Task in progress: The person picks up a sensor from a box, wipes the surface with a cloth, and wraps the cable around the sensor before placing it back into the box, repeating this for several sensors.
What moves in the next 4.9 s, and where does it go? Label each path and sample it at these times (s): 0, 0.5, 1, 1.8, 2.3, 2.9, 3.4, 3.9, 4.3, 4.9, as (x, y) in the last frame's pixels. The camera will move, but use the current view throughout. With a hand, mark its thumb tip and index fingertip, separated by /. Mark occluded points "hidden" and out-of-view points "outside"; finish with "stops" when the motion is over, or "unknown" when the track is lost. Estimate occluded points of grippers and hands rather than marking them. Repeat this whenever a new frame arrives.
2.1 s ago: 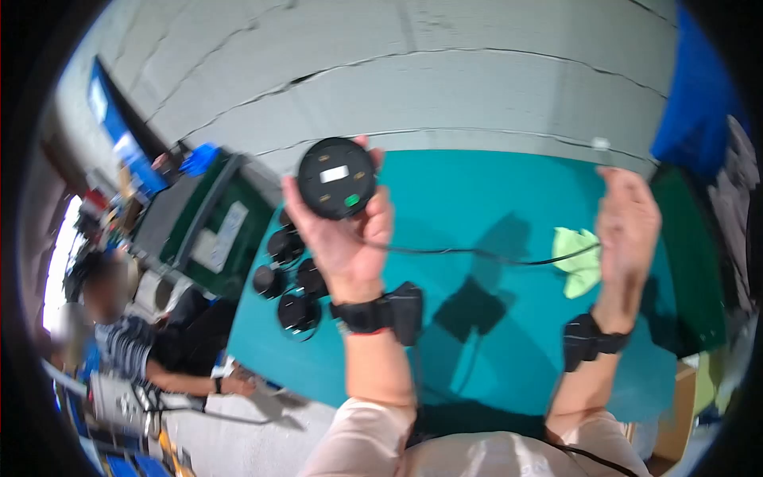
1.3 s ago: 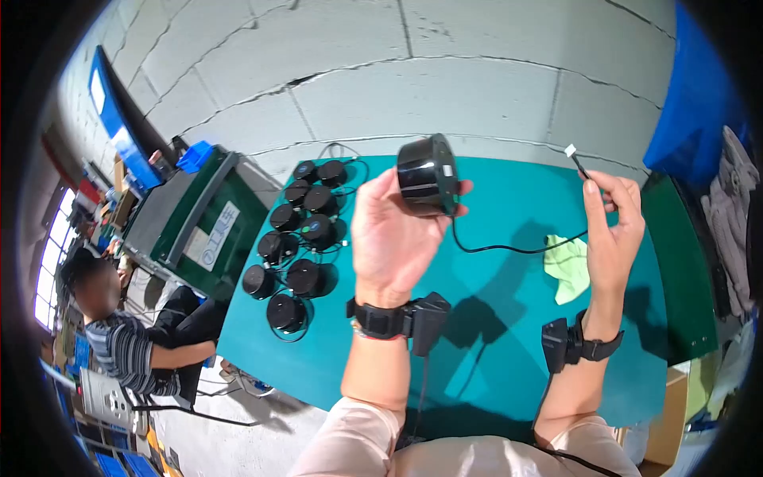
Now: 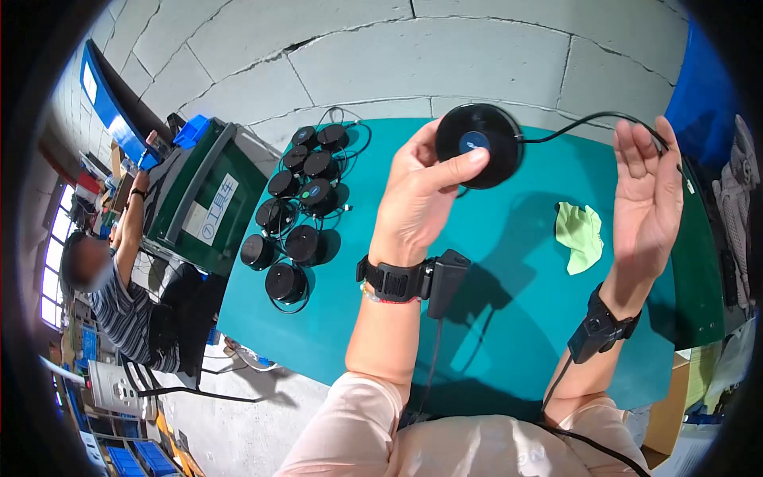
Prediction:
round black sensor with blue label and cable: (479, 145) (520, 163) (549, 173) (475, 140) (512, 157) (707, 345) (633, 453) (635, 421) (622, 411) (628, 401)
left hand: (483, 158)/(471, 118) (533, 166)/(511, 133) (550, 186)/(514, 139) (433, 119)/(448, 115) (512, 147)/(485, 115) (556, 313)/(576, 236) (581, 376)/(603, 331) unknown
right hand: (683, 154)/(655, 119) (542, 162)/(555, 118) (571, 153)/(573, 119) (540, 202)/(527, 145) (565, 165)/(521, 133) (716, 371)/(711, 341) (639, 455)/(633, 455) (634, 422)/(636, 431) (623, 415)/(617, 418) (621, 404)/(634, 407)

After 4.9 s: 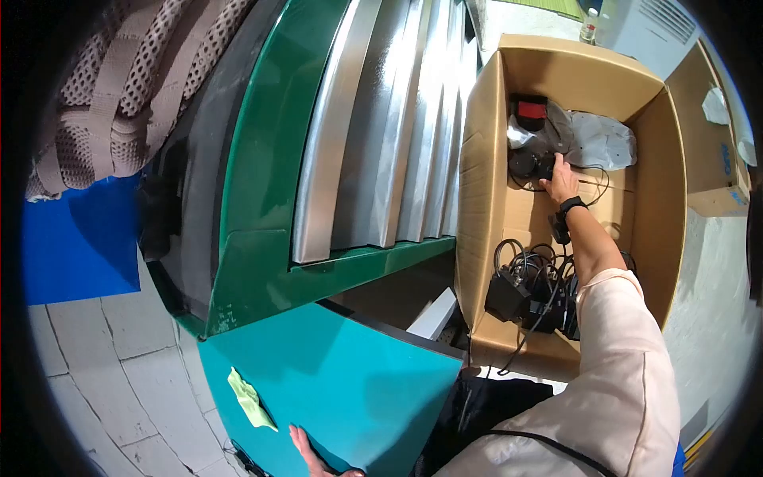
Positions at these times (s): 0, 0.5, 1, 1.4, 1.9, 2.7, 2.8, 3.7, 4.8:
left hand: (366, 471)/(305, 431) outside/(297, 436) outside/(262, 473) outside outside outside outside outside outside
right hand: (545, 180)/(558, 152) (549, 165)/(547, 136) (497, 240)/(455, 176) outside (266, 471)/(269, 468) outside outside outside outside

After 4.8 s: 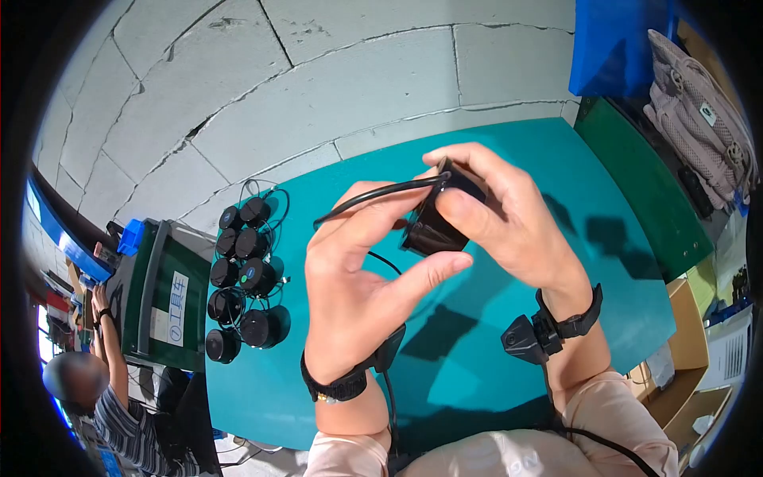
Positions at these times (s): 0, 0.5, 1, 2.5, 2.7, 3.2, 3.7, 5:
round black sensor with cable: (444, 210) (444, 196) (396, 250) (403, 227) (414, 224) (423, 187) (411, 200) (423, 194)
left hand: (456, 258)/(429, 186) (464, 246)/(431, 172) (413, 285)/(377, 208) (415, 244)/(377, 166) (436, 242)/(372, 161) (450, 262)/(370, 143) (377, 212)/(378, 176) (454, 254)/(388, 143)
right hand: (454, 179)/(431, 175) (497, 130)/(426, 170) (547, 116)/(518, 129) (464, 169)/(460, 176) (448, 207)/(470, 195) (491, 144)/(447, 168) (468, 146)/(444, 204) (439, 186)/(478, 191)

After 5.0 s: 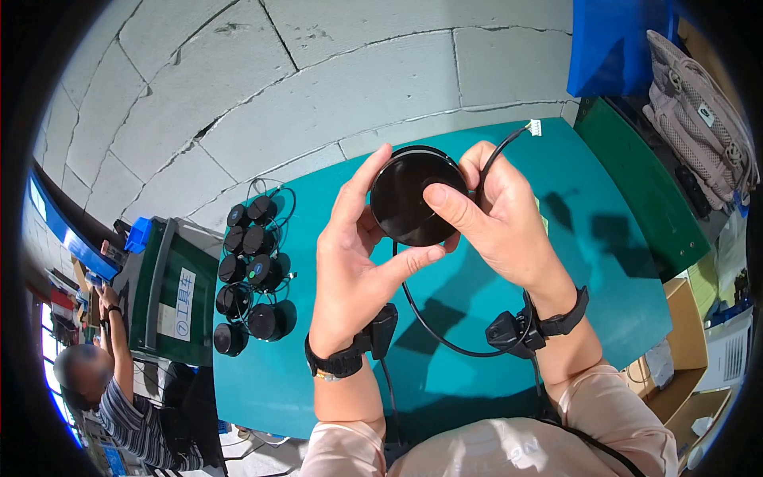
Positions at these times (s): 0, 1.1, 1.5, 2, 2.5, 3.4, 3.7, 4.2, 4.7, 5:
round black sensor with cable: (418, 196) (390, 212) (412, 222) (412, 211) (464, 194) (410, 200) (424, 228) (684, 302) (657, 380) (651, 371)
left hand: (446, 250)/(387, 150) (398, 243)/(371, 192) (416, 252)/(403, 197) (412, 238)/(342, 156) (418, 244)/(330, 165) (403, 221)/(362, 169) (415, 254)/(387, 184) (570, 333)/(547, 269) (559, 367)/(552, 292) (556, 378)/(553, 287)
right hand: (432, 189)/(470, 193) (489, 144)/(487, 182) (440, 232)/(435, 176) (431, 232)/(422, 173) (471, 236)/(489, 147) (437, 202)/(431, 146) (449, 244)/(429, 164) (685, 322)/(689, 295) (661, 376)/(657, 377) (652, 370)/(647, 376)

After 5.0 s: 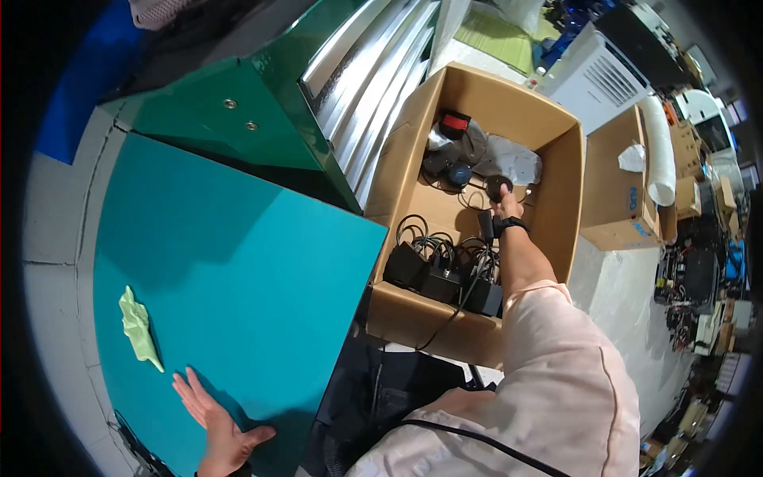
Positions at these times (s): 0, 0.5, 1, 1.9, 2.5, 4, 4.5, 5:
round black sensor with cable: (498, 187) (486, 183) (479, 185) hidden hidden hidden hidden hidden
left hand: (278, 432)/(185, 371) (281, 443)/(185, 368) (278, 426)/(186, 373) outside outside unknown
right hand: (499, 187)/(499, 195) (487, 187)/(485, 197) (501, 162)/(499, 162) unknown

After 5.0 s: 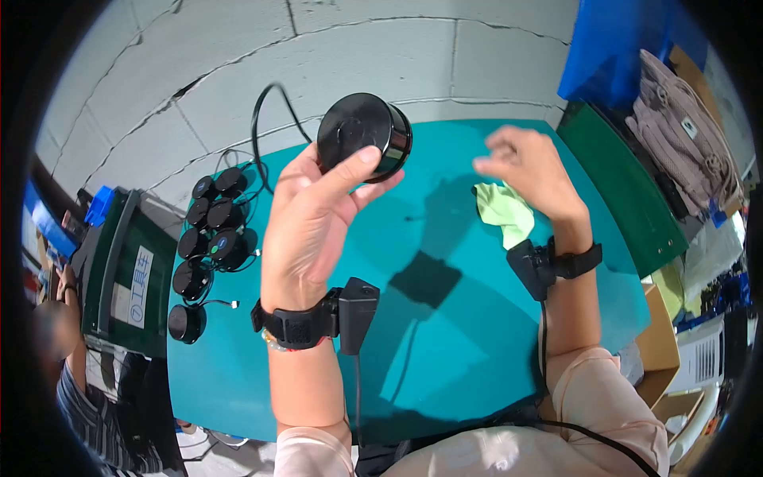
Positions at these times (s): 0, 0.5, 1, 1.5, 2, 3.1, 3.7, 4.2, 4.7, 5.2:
round black sensor with cable: (364, 137) (372, 136) (395, 158) (435, 186) (424, 189) (424, 226) (322, 194) (271, 163) (370, 192) (407, 161)
light green cloth: (504, 212) (495, 211) (421, 110) (431, 124) (422, 122) (492, 206) stops
left hand: (371, 149)/(376, 128) (408, 169)/(351, 114) (438, 197)/(388, 127) (469, 234)/(431, 153) (444, 236)/(409, 140) (424, 248)/(418, 177) (310, 213)/(307, 150) (221, 169)/(226, 143) (353, 168)/(354, 143) (407, 223)/(383, 143)
right hand: (482, 155)/(494, 138) (496, 219)/(497, 206) (425, 193)/(447, 174) (450, 133)/(455, 150) (442, 143)/(445, 145) (495, 104)/(473, 126) (604, 105)/(587, 87) (611, 98)/(583, 88) (490, 121)/(465, 99) (445, 189)/(438, 129)

